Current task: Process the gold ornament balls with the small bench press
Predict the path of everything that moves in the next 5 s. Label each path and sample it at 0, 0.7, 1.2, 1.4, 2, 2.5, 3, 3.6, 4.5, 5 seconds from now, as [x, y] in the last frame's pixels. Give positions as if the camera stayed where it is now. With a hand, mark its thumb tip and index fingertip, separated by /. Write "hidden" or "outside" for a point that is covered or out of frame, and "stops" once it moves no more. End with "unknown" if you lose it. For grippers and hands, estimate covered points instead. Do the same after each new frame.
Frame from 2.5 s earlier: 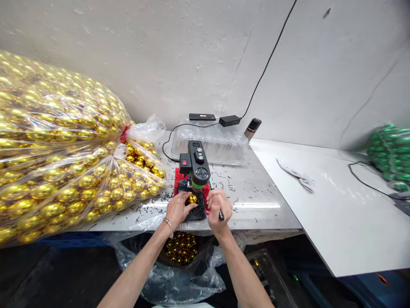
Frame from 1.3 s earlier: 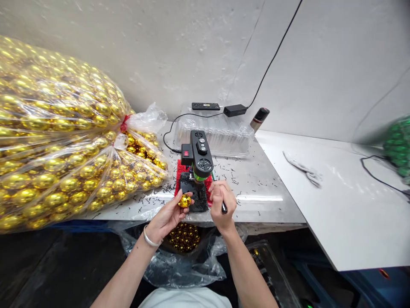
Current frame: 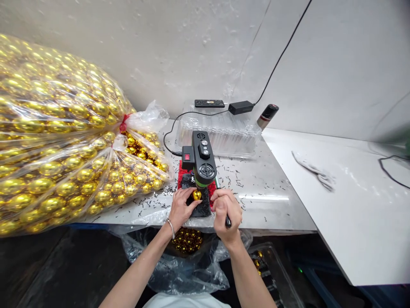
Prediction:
black press lever handle: [227, 221] [226, 221] [227, 219] [227, 219] [225, 219] [226, 219] [225, 220] [226, 221] [216, 221] [230, 217]
gold ornament ball: [197, 195] [196, 195] [191, 241] hidden hidden hidden hidden hidden hidden hidden
gold ornament ball: hidden hidden hidden hidden hidden [174, 180] [192, 191] [194, 196] [197, 195] [191, 220]
left hand: [200, 200]/[198, 190] [200, 199]/[198, 189] [191, 244]/[192, 232] [167, 181]/[169, 177] [171, 167]/[170, 164] [174, 179]/[176, 177] [196, 195]/[195, 187] [195, 200]/[194, 190] [199, 200]/[198, 190] [194, 223]/[193, 216]
right hand: [220, 202]/[213, 212] [221, 202]/[213, 213] [220, 199]/[214, 213] [220, 199]/[213, 213] [219, 201]/[212, 213] [218, 201]/[213, 214] [218, 201]/[213, 213] [218, 202]/[211, 213] [213, 210]/[206, 213] [223, 194]/[216, 210]

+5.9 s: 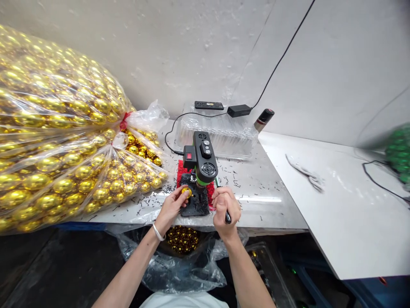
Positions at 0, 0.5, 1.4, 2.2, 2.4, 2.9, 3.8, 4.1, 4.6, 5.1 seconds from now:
black press lever handle: [227, 216] [227, 218] [227, 217] [228, 214] [227, 215] [226, 216] [228, 216] [234, 210] [235, 209] [231, 216]
gold ornament ball: [186, 192] [195, 194] [196, 194] hidden hidden hidden hidden hidden hidden hidden
gold ornament ball: hidden hidden hidden hidden hidden hidden [182, 187] [183, 190] [194, 194] [194, 195]
left hand: [191, 190]/[189, 186] [198, 197]/[197, 188] [199, 197]/[196, 188] [159, 158]/[158, 156] [162, 165]/[160, 158] [165, 172]/[163, 169] [180, 189]/[183, 187] [186, 189]/[185, 189] [196, 197]/[195, 188] [194, 198]/[194, 189]
right hand: [221, 197]/[214, 210] [219, 199]/[213, 210] [222, 199]/[214, 209] [221, 196]/[214, 209] [222, 197]/[214, 209] [221, 198]/[213, 209] [221, 198]/[214, 210] [225, 190]/[219, 204] [226, 188]/[219, 203] [222, 196]/[216, 208]

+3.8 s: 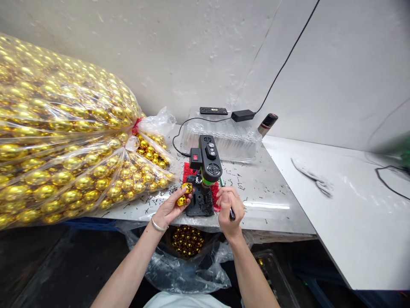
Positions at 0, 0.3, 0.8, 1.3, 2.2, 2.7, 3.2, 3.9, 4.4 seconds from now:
black press lever handle: [231, 214] [238, 207] [238, 206] [234, 213] [231, 216] [223, 219] [235, 212] stops
gold ornament ball: [187, 187] [188, 190] [199, 195] [199, 196] [201, 195] [201, 196] [199, 195] hidden hidden
gold ornament ball: [181, 201] [181, 203] hidden hidden hidden hidden hidden [186, 223] [191, 190]
left hand: [186, 190]/[188, 187] [192, 190]/[190, 189] [201, 197]/[200, 189] [199, 199]/[199, 191] [203, 199]/[201, 192] [203, 198]/[201, 193] [201, 200]/[200, 192] [194, 226]/[193, 216] [196, 191]/[193, 187]
right hand: [225, 196]/[218, 208] [228, 188]/[223, 202] [229, 187]/[223, 200] [226, 194]/[220, 206] [223, 200]/[217, 208] [221, 207]/[213, 210] [228, 195]/[220, 206] stops

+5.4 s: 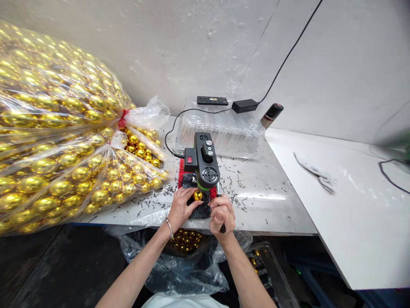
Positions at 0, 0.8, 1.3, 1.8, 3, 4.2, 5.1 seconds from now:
black press lever handle: [222, 227] [233, 225] [231, 225] [230, 225] [231, 225] [226, 227] [241, 218]
gold ornament ball: [198, 196] [190, 246] hidden hidden hidden hidden hidden
gold ornament ball: hidden hidden hidden hidden [179, 195] [198, 196] [193, 203]
left hand: [201, 200]/[199, 190] [194, 249]/[193, 228] [161, 166]/[159, 162] [170, 159]/[165, 157] [176, 193]/[180, 192] [203, 199]/[200, 193] [199, 209]/[196, 199]
right hand: [220, 213]/[211, 217] [227, 203]/[218, 218] [224, 204]/[217, 219] [223, 204]/[216, 218] [223, 203]/[217, 217] [220, 210]/[213, 217] [230, 195]/[223, 211]

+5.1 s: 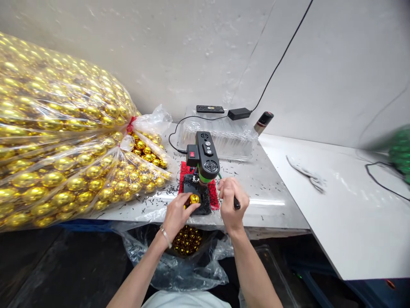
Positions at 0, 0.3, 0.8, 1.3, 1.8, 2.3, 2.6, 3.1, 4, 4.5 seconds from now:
black press lever handle: [236, 204] [232, 208] [231, 210] [230, 212] [226, 216] [216, 217] [238, 205] [231, 209] stops
gold ornament ball: hidden [177, 255] [187, 196] [196, 193] [198, 193] [199, 195] [196, 194] hidden hidden hidden
gold ornament ball: hidden hidden hidden hidden hidden hidden hidden hidden [159, 150] [183, 188]
gold ornament ball: hidden hidden hidden hidden hidden hidden hidden hidden [154, 160] [176, 200]
left hand: [200, 204]/[197, 196] [187, 232]/[188, 242] [191, 194]/[190, 191] [200, 197]/[198, 188] [201, 197]/[199, 188] [201, 198]/[199, 189] [199, 197]/[196, 188] [180, 198]/[181, 191] [163, 148]/[164, 148] [183, 184]/[185, 183]
right hand: [227, 185]/[221, 200] [225, 190]/[218, 203] [224, 192]/[218, 205] [222, 194]/[216, 205] [220, 200]/[214, 208] [214, 206]/[208, 210] [227, 186]/[222, 201] [224, 191]/[218, 204] [223, 193]/[217, 206] [223, 194]/[216, 206]

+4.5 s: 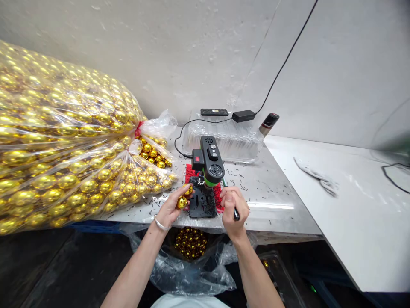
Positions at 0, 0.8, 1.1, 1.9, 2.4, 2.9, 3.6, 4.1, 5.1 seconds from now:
black press lever handle: [236, 214] [236, 213] [236, 213] [236, 215] [229, 220] [221, 220] [235, 215] stops
gold ornament ball: [188, 191] [190, 193] [196, 193] [201, 195] [204, 196] [204, 197] [198, 246] hidden hidden
gold ornament ball: [182, 203] [183, 205] [189, 208] hidden hidden hidden hidden [186, 237] [202, 197]
left hand: [188, 186]/[190, 186] [188, 189]/[192, 187] [200, 193]/[197, 190] [205, 199]/[202, 190] [207, 200]/[205, 197] [207, 201]/[206, 196] [205, 246]/[200, 247] [189, 242]/[194, 225] [203, 200]/[203, 193]
right hand: [229, 197]/[222, 208] [227, 196]/[222, 206] [227, 196]/[222, 205] [226, 197]/[220, 205] [224, 205]/[218, 213] [220, 208]/[214, 213] [230, 196]/[222, 209] [229, 197]/[221, 209] [226, 199]/[221, 209]

